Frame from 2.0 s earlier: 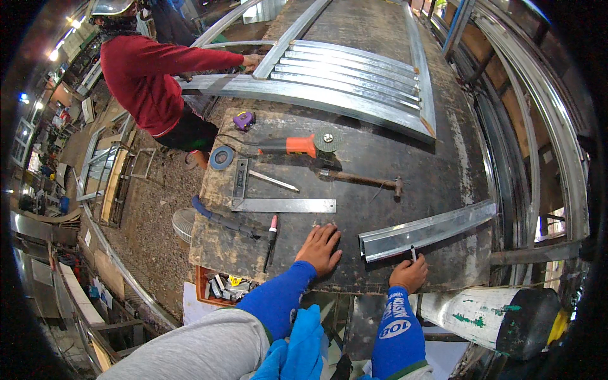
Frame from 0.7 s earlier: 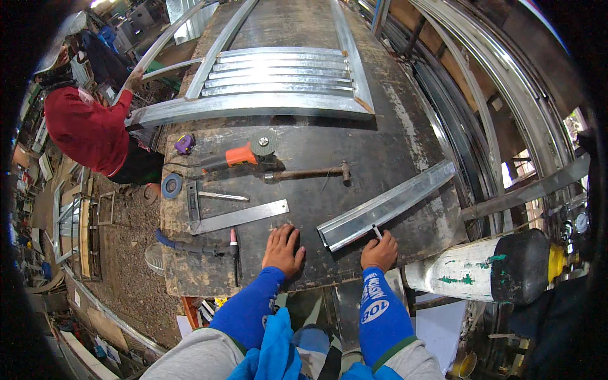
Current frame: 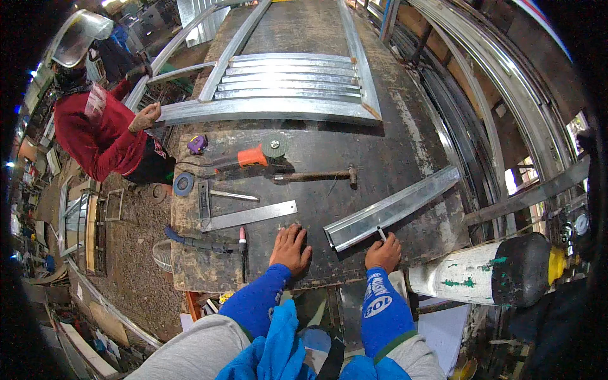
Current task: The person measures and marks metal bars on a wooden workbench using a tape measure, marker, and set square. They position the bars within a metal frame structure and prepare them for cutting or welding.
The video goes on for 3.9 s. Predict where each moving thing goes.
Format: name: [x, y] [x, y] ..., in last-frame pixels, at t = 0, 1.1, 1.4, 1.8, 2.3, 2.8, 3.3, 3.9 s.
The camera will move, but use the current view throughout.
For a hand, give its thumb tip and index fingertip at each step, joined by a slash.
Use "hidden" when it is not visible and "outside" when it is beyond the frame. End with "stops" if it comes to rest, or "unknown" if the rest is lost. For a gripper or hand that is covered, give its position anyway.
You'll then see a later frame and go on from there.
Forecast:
white marker with black cap: [382, 234] [382, 233] [384, 231] [387, 220] [310, 288] outside [248, 359] [264, 331]
left hand: [309, 247]/[303, 229] [309, 246]/[303, 228] [310, 244]/[304, 227] [304, 355]/[307, 341] outside outside outside outside
right hand: [381, 240]/[391, 231] [382, 240]/[391, 232] [383, 239]/[392, 231] [383, 229]/[394, 222] [305, 298]/[304, 293] outside [255, 361]/[255, 357] [271, 334]/[271, 327]

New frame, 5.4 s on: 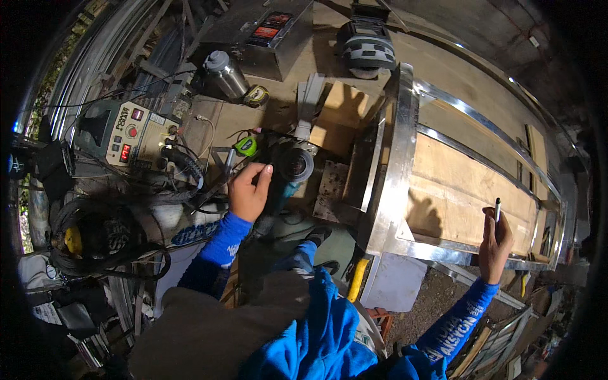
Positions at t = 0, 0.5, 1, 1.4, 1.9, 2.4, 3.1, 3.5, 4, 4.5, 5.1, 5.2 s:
white marker with black cap: [498, 211] [494, 214] [496, 212] [498, 231] [442, 292] hidden hidden hidden hidden hidden hidden hidden
green tape measure: [246, 145] [246, 145] [239, 142] [237, 130] [434, 321] [536, 308] [542, 296] [523, 318] [494, 262] stops
left hand: [268, 169]/[267, 171] [251, 116]/[238, 114] [251, 149]/[237, 138] [262, 141]/[250, 115] [412, 326]/[427, 269] [411, 230]/[424, 226] [393, 207]/[405, 200] [385, 283]/[394, 277] [402, 217]/[403, 206] [402, 213]/[401, 202] [410, 206]/[411, 200] [411, 206]/[411, 201]
right hand: [490, 216]/[488, 209] [487, 221]/[486, 213] [488, 217]/[485, 213] [493, 222]/[492, 238] [403, 324]/[431, 278] [512, 282]/[518, 257] [523, 268]/[524, 242] [507, 315]/[504, 299] [481, 254]/[485, 238] [474, 248]/[481, 230] stops

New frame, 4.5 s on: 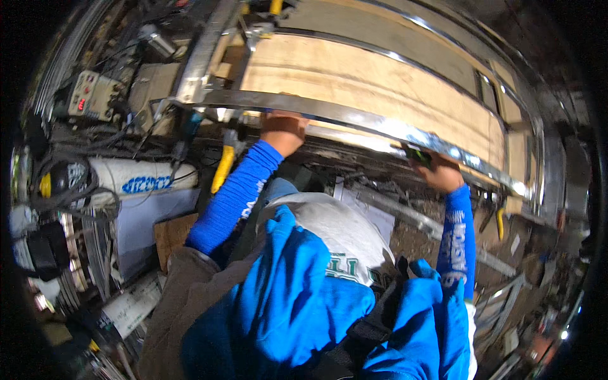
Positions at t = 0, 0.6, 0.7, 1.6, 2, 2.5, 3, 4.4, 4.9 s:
white marker with black cap: hidden hidden hidden [387, 185] [383, 145] [401, 109] [385, 139] [393, 154] [418, 162]
left hand: [299, 120]/[298, 109] [308, 112]/[310, 107] [309, 112]/[309, 107] [308, 110]/[307, 106] [307, 111]/[307, 104] [307, 110]/[309, 106] [309, 110]/[310, 106] [310, 110]/[311, 107] [320, 117]/[326, 112]
right hand: [414, 166]/[420, 144] [409, 159]/[420, 143] [407, 158]/[417, 143] [388, 188]/[388, 174] [378, 151]/[369, 148] [392, 128]/[383, 126] [366, 136]/[368, 130] [372, 144]/[372, 141] [402, 161]/[411, 144]

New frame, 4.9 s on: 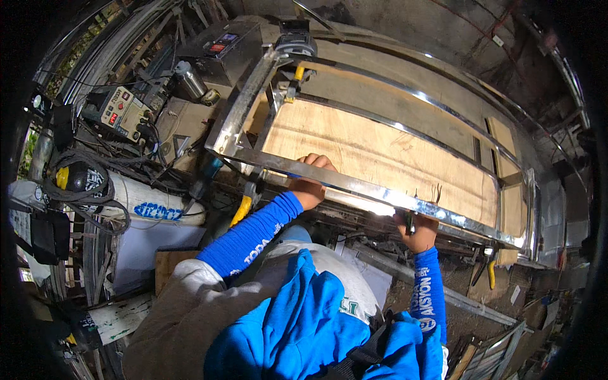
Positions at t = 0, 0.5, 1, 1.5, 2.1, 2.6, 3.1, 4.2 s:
white marker with black cap: [412, 222] [423, 198] [404, 173] [424, 165] [486, 195] [485, 194] [488, 209] [487, 199]
green tape measure: [408, 221] [414, 198] [384, 167] [404, 160] [383, 159] [385, 132] [393, 125] [408, 132]
left hand: [327, 180]/[332, 176] [318, 235]/[325, 210] [353, 169]/[365, 133] [398, 173]/[422, 134] [384, 172]/[396, 146] [372, 136]/[375, 128] [398, 131]/[396, 124] [411, 140]/[406, 136]
right hand: [398, 222]/[406, 206] [412, 193]/[418, 189] [393, 155]/[391, 154] [419, 146]/[414, 143] [487, 176]/[483, 177] [486, 177]/[484, 178] [494, 195]/[488, 188] [489, 191]/[487, 193]

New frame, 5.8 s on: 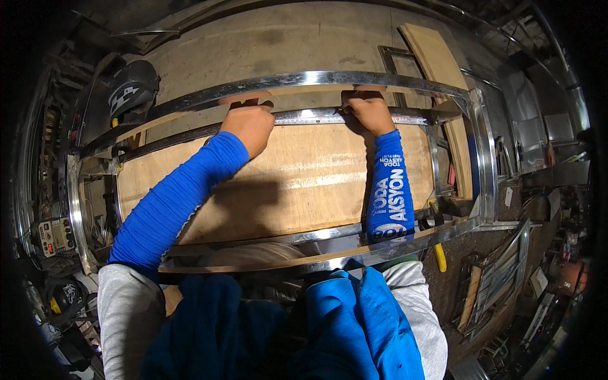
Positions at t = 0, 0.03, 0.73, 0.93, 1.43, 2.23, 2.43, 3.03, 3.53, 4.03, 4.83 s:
white marker with black cap: [346, 109] [346, 110] [343, 107] [342, 105] [344, 100] [405, 107] [386, 138] hidden hidden hidden [282, 267]
green tape measure: hidden hidden hidden hidden hidden [86, 217] [35, 267] [143, 216] [141, 216] [141, 216] hidden
metal triangular set square: hidden hidden hidden hidden hidden hidden [99, 222] [99, 222] [98, 219] [106, 218] [133, 222]
left hand: [257, 126]/[260, 122] [257, 126]/[261, 122] [256, 124]/[259, 120] [257, 123]/[258, 121] [259, 122]/[259, 122] [91, 222]/[81, 199] [32, 263]/[26, 254] [145, 216]/[141, 209] [111, 217]/[106, 213] [117, 219]/[113, 220] [129, 315]/[124, 307]
right hand: [346, 101]/[346, 101] [346, 100]/[346, 101] [344, 96]/[345, 96] [344, 95]/[345, 94] [353, 93]/[348, 91] [389, 92]/[382, 92] [372, 121]/[368, 115] [315, 186]/[321, 178] [317, 184]/[325, 176] [301, 182]/[310, 178] [273, 254]/[271, 247]

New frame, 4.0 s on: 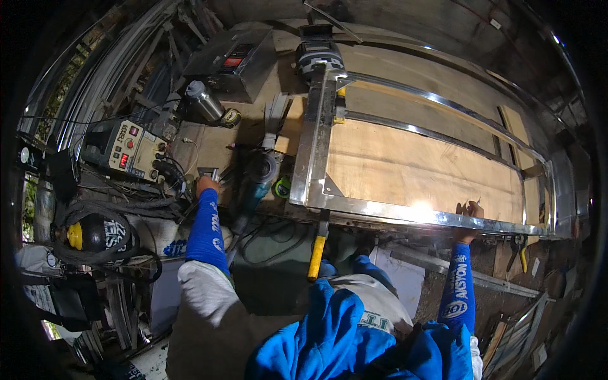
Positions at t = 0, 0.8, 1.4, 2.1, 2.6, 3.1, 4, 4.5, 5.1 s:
white marker with black cap: hidden [440, 265] [421, 237] [421, 237] [419, 235] [419, 236] [421, 241] [420, 234] [422, 267]
metal triangular set square: [208, 175] [295, 189] [407, 208] [407, 216] stops
left hand: [219, 183]/[210, 181] [313, 293]/[314, 281] [376, 224]/[384, 211] [382, 230]/[394, 211] [383, 225]/[394, 206] stops
right hand: [462, 203]/[469, 202] [438, 253]/[434, 248] [432, 217]/[430, 215] [433, 216]/[433, 211] [436, 215]/[433, 213] [437, 213]/[433, 210] [418, 236]/[423, 231] [417, 228]/[421, 225] [419, 261]/[423, 260]

